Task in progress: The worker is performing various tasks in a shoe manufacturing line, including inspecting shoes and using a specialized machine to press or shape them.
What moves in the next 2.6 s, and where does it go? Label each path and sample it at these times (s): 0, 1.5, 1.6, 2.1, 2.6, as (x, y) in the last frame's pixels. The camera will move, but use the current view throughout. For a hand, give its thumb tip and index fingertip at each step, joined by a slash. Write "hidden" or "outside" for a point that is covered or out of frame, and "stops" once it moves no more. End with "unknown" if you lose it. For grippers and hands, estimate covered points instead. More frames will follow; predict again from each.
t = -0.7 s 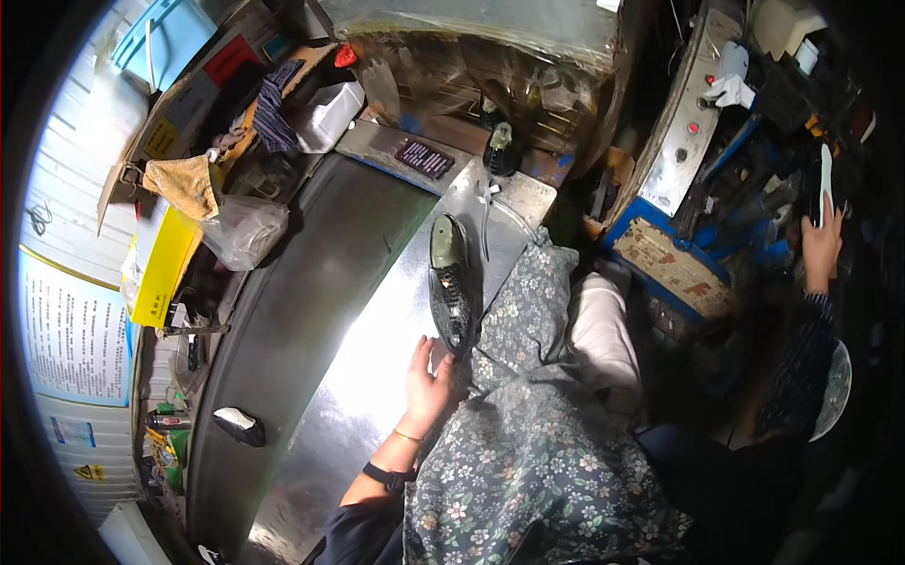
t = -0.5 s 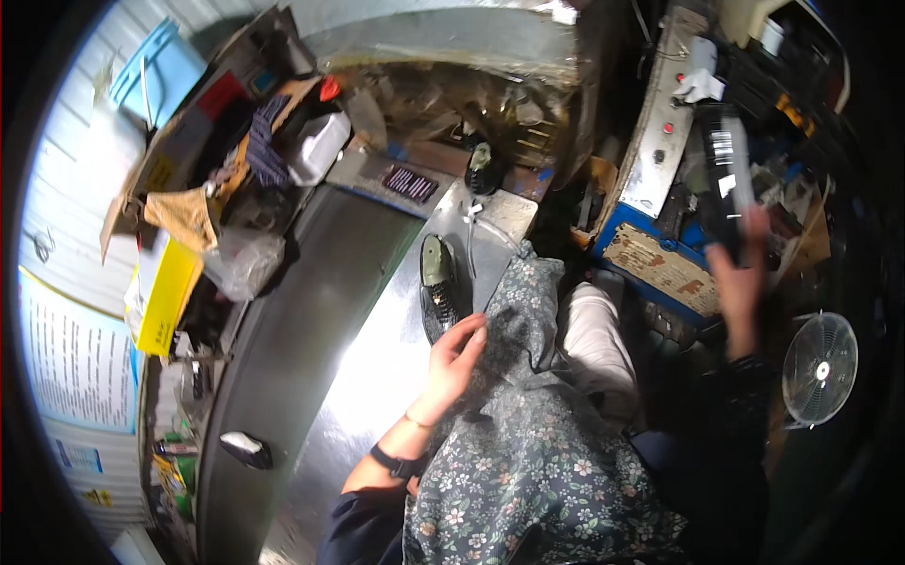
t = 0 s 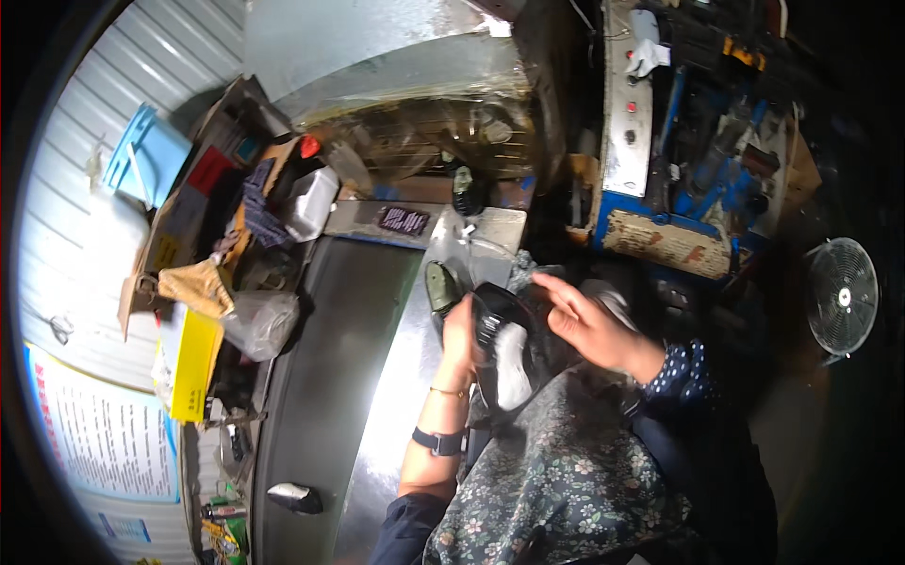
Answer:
black shoe with white insole: (444, 294) (767, 104) (775, 94) (766, 102) (760, 88)
left hand: (479, 299)/(496, 307) (516, 375)/(512, 359) (512, 375)/(509, 362) (518, 369)/(515, 358) (521, 367)/(521, 356)
right hand: (546, 332)/(538, 290) (759, 160)/(765, 116) (770, 143)/(773, 103) (741, 133)/(753, 104) (737, 109)/(748, 86)

